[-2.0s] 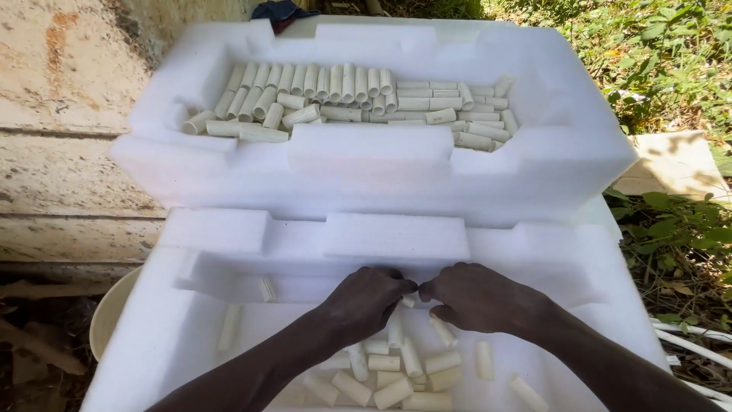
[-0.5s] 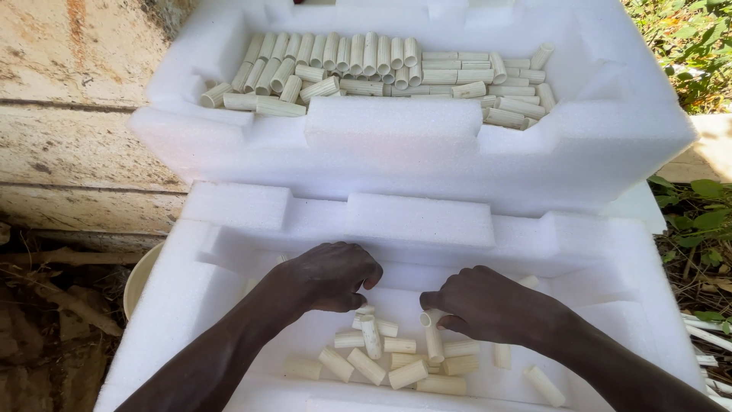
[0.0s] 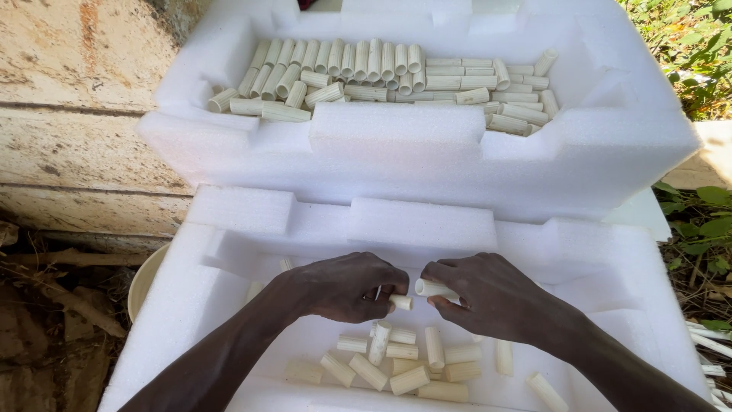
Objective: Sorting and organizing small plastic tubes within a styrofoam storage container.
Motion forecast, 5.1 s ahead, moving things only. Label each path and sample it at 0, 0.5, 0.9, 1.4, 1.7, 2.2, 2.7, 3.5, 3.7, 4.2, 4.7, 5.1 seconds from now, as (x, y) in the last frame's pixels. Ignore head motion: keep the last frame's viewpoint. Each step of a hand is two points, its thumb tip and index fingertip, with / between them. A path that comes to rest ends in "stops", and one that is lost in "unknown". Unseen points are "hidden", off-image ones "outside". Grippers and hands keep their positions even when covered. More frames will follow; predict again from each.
short narrow white connector tube: (400, 302) (422, 263) (424, 235) (412, 231) (420, 227) (424, 242) (424, 244) (417, 235) (419, 230) (420, 234) (421, 248) (414, 221)
ribbed white plastic tube: (438, 290) (449, 251) (460, 235) (455, 238) (458, 235) (458, 245) (454, 249) (450, 242) (453, 237) (453, 243) (452, 258) (450, 236)
left hand: (385, 303)/(384, 307) (426, 273)/(433, 272) (430, 250)/(431, 241) (422, 237)/(413, 231) (420, 234)/(420, 225) (428, 253)/(420, 247) (430, 257)/(421, 253) (427, 244)/(421, 241) (426, 238)/(422, 237) (428, 240)/(423, 250) (427, 250)/(420, 268) (431, 232)/(428, 232)
right hand: (432, 300)/(430, 290) (434, 268)/(434, 253) (447, 249)/(453, 241) (449, 250)/(434, 223) (453, 247)/(438, 222) (450, 252)/(435, 235) (445, 258)/(436, 242) (433, 246)/(426, 240) (431, 251)/(431, 236) (443, 250)/(441, 246) (444, 263)/(447, 269) (468, 228)/(451, 240)

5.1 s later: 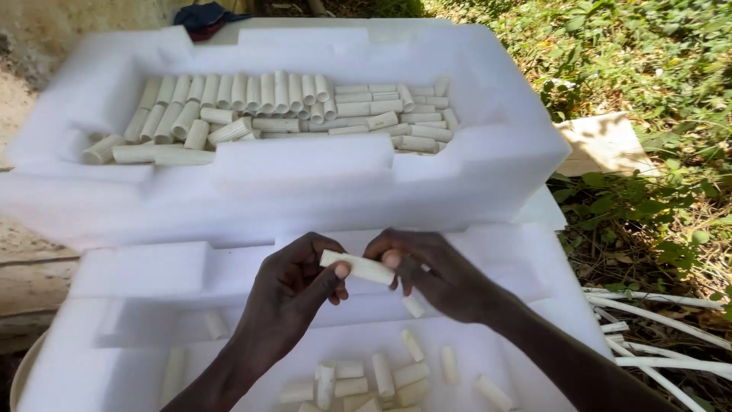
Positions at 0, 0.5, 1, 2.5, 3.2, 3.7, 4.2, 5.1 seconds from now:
short narrow white connector tube: (329, 259) (300, 254) (317, 252) (351, 289) (357, 285) (329, 265) (312, 236) (296, 230)
ribbed white plastic tube: (367, 269) (336, 257) (333, 285) (322, 296) (331, 305) (300, 274) (286, 262) (311, 267)
ribbed white plastic tube: (463, 300) (463, 300) (424, 323) (387, 284) (390, 275) (401, 263) (402, 274) (389, 304)
left hand: (348, 267)/(346, 267) (319, 258)/(312, 253) (328, 267)/(335, 249) (346, 301)/(351, 291) (344, 296)/(352, 288) (324, 277)/(325, 265) (312, 255)/(324, 235) (291, 240)/(305, 226)
right hand: (380, 260)/(369, 272) (461, 298)/(447, 296) (439, 328)/(440, 319) (384, 292)/(371, 279) (383, 291)/(374, 275) (411, 274)/(391, 262) (400, 280)/(376, 244) (382, 312)/(354, 299)

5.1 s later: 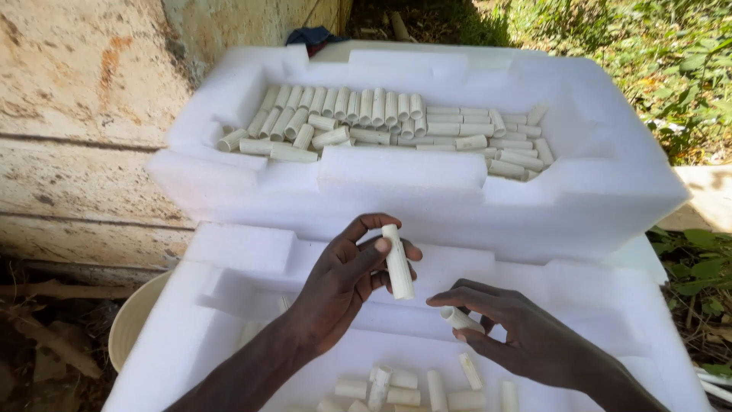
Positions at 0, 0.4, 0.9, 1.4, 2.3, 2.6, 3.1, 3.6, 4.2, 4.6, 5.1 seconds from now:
short narrow white connector tube: (390, 232) (399, 244) (399, 241) (396, 248) (410, 260) (409, 263) (417, 276) (429, 288) (427, 292) (428, 297) (429, 302)
ribbed white plastic tube: (399, 269) (389, 279) (389, 276) (383, 283) (387, 292) (386, 295) (408, 296) (396, 295) (395, 294) (399, 297) (402, 303)
ribbed white plastic tube: (462, 322) (467, 376) (437, 389) (430, 366) stops
ribbed white plastic tube: hidden outside outside outside outside outside (484, 292) (466, 292) (460, 293) (461, 300) (461, 305)
stained white plastic tube: (509, 396) (509, 396) (509, 396) (509, 396) (505, 399) outside stops
left hand: (387, 240)/(397, 230) (393, 245)/(404, 241) (393, 246)/(405, 244) (391, 249)/(404, 251) (408, 261)/(415, 265) (408, 264)/(414, 267) (424, 292)/(442, 272) (434, 300)/(419, 288) (422, 302)/(423, 293) (423, 304)/(426, 299) (425, 312)/(427, 305)
right hand: (455, 328)/(427, 309) (450, 379)/(431, 378) (464, 375)/(429, 377) (466, 337)/(457, 355) (499, 405)/(529, 386) outside/(556, 402) (470, 310)/(457, 288) (454, 307)/(457, 293) (452, 308)/(440, 281) (443, 310)/(440, 295) (441, 317)/(448, 307)

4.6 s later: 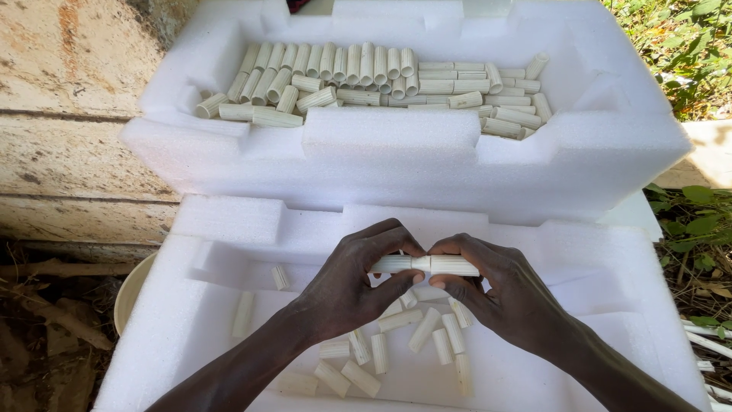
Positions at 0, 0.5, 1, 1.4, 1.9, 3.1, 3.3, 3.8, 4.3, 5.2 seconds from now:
short narrow white connector tube: (421, 263) (422, 269) (406, 244) (400, 241) (398, 244) (411, 246) (412, 252) (408, 257) (414, 271) (416, 267)
ribbed white plastic tube: (391, 264) (394, 270) (379, 248) (374, 248) (373, 251) (383, 249) (385, 254) (384, 261) (387, 271) (391, 271)
ribbed white plastic tube: (454, 265) (455, 271) (459, 330) (474, 356) (495, 391) stops
ribbed white plastic tube: (380, 354) (380, 354) (380, 354) (380, 354) (381, 354) (445, 248) (445, 253) (439, 260) (445, 269) (448, 267)
left hand: (416, 271)/(420, 266) (419, 279)/(420, 272) (401, 255)/(405, 246) (397, 252)/(394, 246) (396, 254)/(394, 246) (406, 255)/(410, 248) (405, 260)/(410, 255) (402, 268)/(408, 262) (413, 276)/(418, 271) (412, 273)/(415, 270)
right hand: (437, 276)/(434, 261) (435, 283)/(442, 273) (455, 329)/(437, 317) (394, 400)/(341, 368) (395, 340)/(376, 355) (439, 260)/(428, 236) (439, 264)/(429, 244) (433, 270)/(422, 253) (440, 276)/(424, 263) (436, 276)/(428, 266)

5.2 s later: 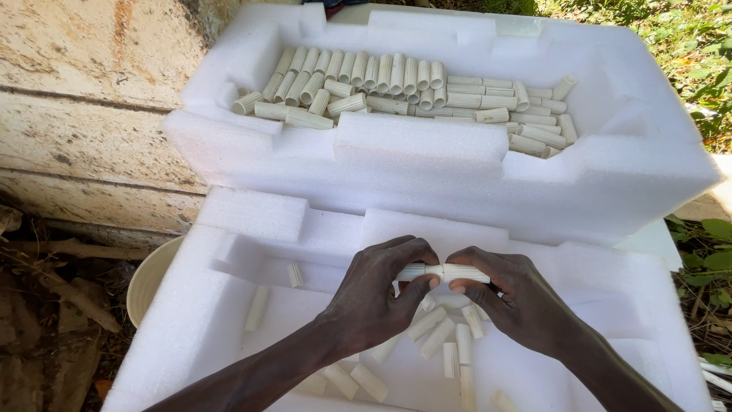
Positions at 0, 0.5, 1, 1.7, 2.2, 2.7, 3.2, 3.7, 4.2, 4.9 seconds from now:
short narrow white connector tube: (435, 271) (430, 266) (430, 268) (432, 269) (448, 242) (442, 271) (440, 284) hidden hidden hidden
ribbed white plastic tube: (411, 272) (404, 267) (407, 271) (411, 271) (422, 243) (410, 268) (413, 282) (416, 288) (400, 249) (412, 284)
ribbed white plastic tube: (465, 274) (462, 270) (459, 270) (459, 271) (479, 244) (471, 275) (465, 291) (464, 295) (450, 252) (461, 286)
left hand: (431, 276)/(434, 274) (427, 272)/(428, 272) (425, 274)/(425, 274) (426, 278)/(429, 274) (439, 261)/(443, 234) (426, 280)/(411, 283) (433, 295)/(423, 297) (440, 300)/(428, 298) (425, 262)/(415, 262) (430, 293)/(411, 308)
right hand: (454, 281)/(446, 272) (448, 278)/(443, 269) (444, 279)/(438, 270) (442, 283)/(434, 276) (459, 253)/(447, 248) (455, 288)/(465, 275) (446, 303)/(452, 294) (441, 298)/(440, 305) (453, 278)/(450, 242) (448, 299)/(456, 286)

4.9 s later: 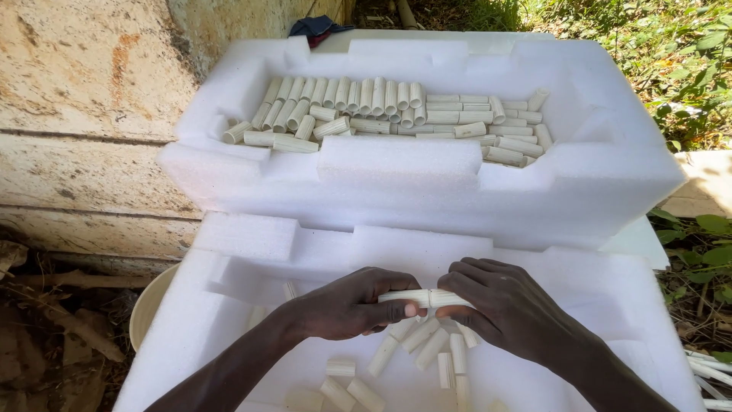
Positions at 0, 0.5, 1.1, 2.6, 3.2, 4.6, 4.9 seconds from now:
ribbed white plastic tube: (404, 299) (411, 303) (423, 291) (423, 273) (458, 52) (453, 85) (453, 85)
ribbed white plastic tube: (451, 299) (452, 305) (454, 292) (457, 289) (495, 48) (487, 85) (487, 85)
left hand: (420, 307)/(403, 323) (426, 310)/(410, 316) (436, 302)/(424, 296) (426, 279)/(433, 260) (410, 287)/(429, 267) (415, 286)/(434, 276) (415, 311)/(424, 307)
right hand: (439, 312)/(447, 298) (438, 315)/(447, 304) (442, 273)/(454, 309) (442, 291)/(441, 275) (485, 57)/(484, 44) (492, 37)/(473, 39) (473, 256)/(463, 243)

